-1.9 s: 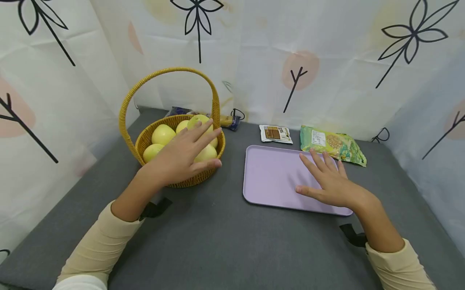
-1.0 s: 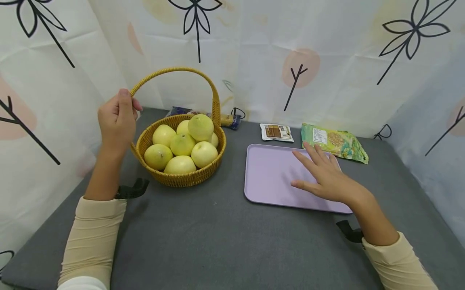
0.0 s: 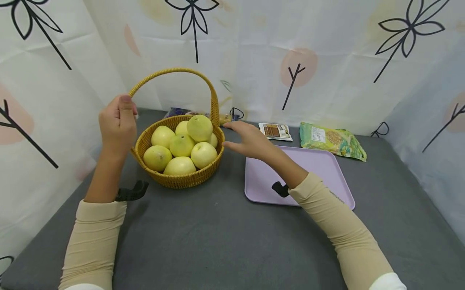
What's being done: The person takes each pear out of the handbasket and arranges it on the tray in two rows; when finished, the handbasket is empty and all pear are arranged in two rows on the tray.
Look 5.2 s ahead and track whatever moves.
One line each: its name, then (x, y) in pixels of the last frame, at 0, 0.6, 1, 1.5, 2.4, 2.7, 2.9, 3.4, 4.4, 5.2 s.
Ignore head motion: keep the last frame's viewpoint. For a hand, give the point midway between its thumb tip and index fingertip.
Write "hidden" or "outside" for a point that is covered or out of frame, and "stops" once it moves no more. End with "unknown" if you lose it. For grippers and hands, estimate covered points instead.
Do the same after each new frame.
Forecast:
yellow-green pear: (199, 128) (199, 128) (199, 127) (215, 124) (255, 136) (258, 145) stops
yellow-green pear: (203, 155) (203, 155) (203, 155) (203, 155) (203, 155) (203, 155) (203, 155) (203, 155) (204, 154) (219, 143)
right hand: (222, 135) (195, 123) (195, 123) (212, 120) (255, 134) (256, 142) (256, 142) (254, 140) (197, 148) (218, 144)

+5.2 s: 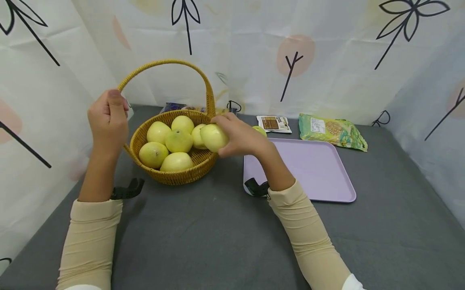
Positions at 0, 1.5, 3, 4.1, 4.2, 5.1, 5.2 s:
yellow-green pear: (214, 138) (233, 141) (278, 138) stops
right hand: (214, 138) (226, 135) (273, 136) (259, 128) (253, 127) (176, 137) (175, 137)

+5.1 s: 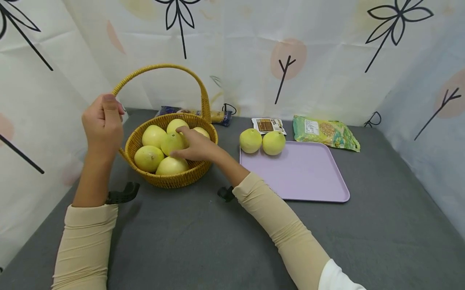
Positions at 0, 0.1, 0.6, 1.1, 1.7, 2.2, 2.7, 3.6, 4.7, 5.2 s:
yellow-green pear: (173, 144) (173, 144) (173, 143) (173, 138) (179, 140) (196, 145) (221, 154) (277, 120) (303, 142) (296, 144)
right hand: (172, 140) (170, 140) (170, 138) (169, 134) (175, 136) (192, 142) (218, 152) (277, 115) (304, 137) (298, 139)

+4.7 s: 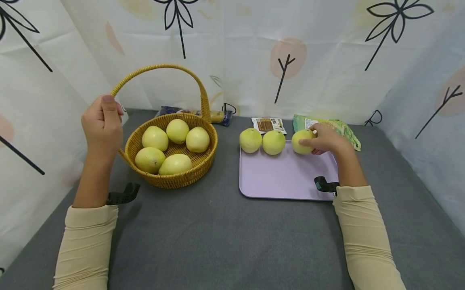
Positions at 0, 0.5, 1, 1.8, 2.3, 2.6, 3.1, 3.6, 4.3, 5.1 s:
yellow-green pear: (175, 165) (175, 165) (175, 165) (175, 165) (175, 165) (174, 164) (179, 160) (181, 158) (180, 156) (181, 150)
right hand: (304, 136) (298, 138) (297, 137) (294, 129) (217, 138) (168, 165) (173, 155) (175, 159) (174, 155) (177, 146)

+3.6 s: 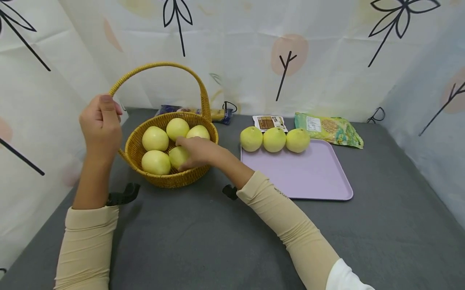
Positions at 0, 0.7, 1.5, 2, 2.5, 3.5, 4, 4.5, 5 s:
yellow-green pear: (181, 158) (180, 156) (181, 150) (188, 146) (202, 142) (253, 136) (282, 121) (311, 115) (326, 120)
right hand: (175, 159) (174, 155) (177, 146) (184, 143) (199, 143) (250, 135) (281, 119) (310, 108) (326, 112)

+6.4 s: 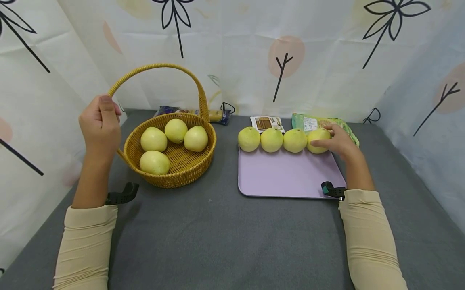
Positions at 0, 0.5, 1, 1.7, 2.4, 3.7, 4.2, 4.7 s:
right hand: (319, 134) (298, 115) (190, 140) (143, 163) (146, 161) (147, 162) (152, 160) (153, 160)

